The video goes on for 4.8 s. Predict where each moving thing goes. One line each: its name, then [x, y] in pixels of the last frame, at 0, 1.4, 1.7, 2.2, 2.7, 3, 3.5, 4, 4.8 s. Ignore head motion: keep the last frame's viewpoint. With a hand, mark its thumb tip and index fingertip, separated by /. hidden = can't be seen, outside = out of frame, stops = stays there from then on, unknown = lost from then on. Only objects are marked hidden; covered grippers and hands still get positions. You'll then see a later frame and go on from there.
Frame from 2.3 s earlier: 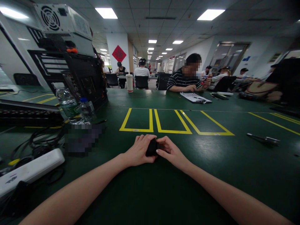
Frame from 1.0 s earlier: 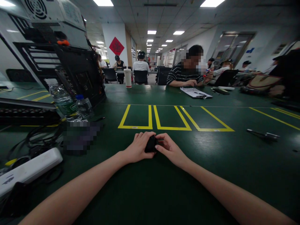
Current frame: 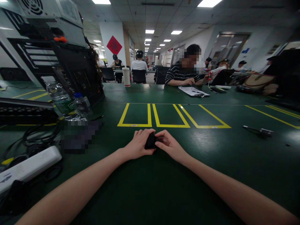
black computer mouse: [150, 141] [151, 141] [151, 141] [150, 141] [149, 138] [148, 138] [149, 161] [150, 170] outside
left hand: [154, 151]/[156, 133] [154, 151]/[156, 133] [154, 150]/[156, 132] [154, 151]/[157, 133] [154, 146]/[153, 130] [154, 145]/[153, 131] [153, 174]/[157, 150] [155, 184]/[159, 161] outside/[97, 203]
right hand: [157, 144]/[155, 136] [157, 145]/[157, 137] [158, 143]/[155, 134] [157, 148]/[156, 138] [157, 152]/[157, 136] [159, 149]/[160, 140] [157, 172]/[156, 144] [153, 177]/[154, 156] [152, 172]/[147, 159]

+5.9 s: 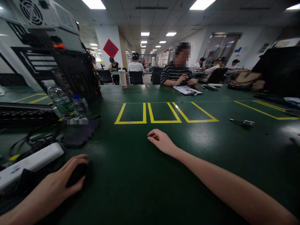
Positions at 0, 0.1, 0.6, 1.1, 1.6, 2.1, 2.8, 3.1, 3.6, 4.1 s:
black computer mouse: [77, 174] [101, 156] [145, 134] [146, 138] [144, 136] stops
left hand: [92, 169]/[96, 159] [108, 159]/[111, 149] [147, 141]/[149, 125] [150, 147]/[151, 131] [148, 144]/[149, 128] stops
right hand: [150, 138]/[148, 136] [149, 138]/[147, 136] [147, 135]/[147, 129] [152, 139]/[149, 135] [148, 135]/[147, 133] [148, 138]/[149, 134] [148, 136]/[148, 133] stops

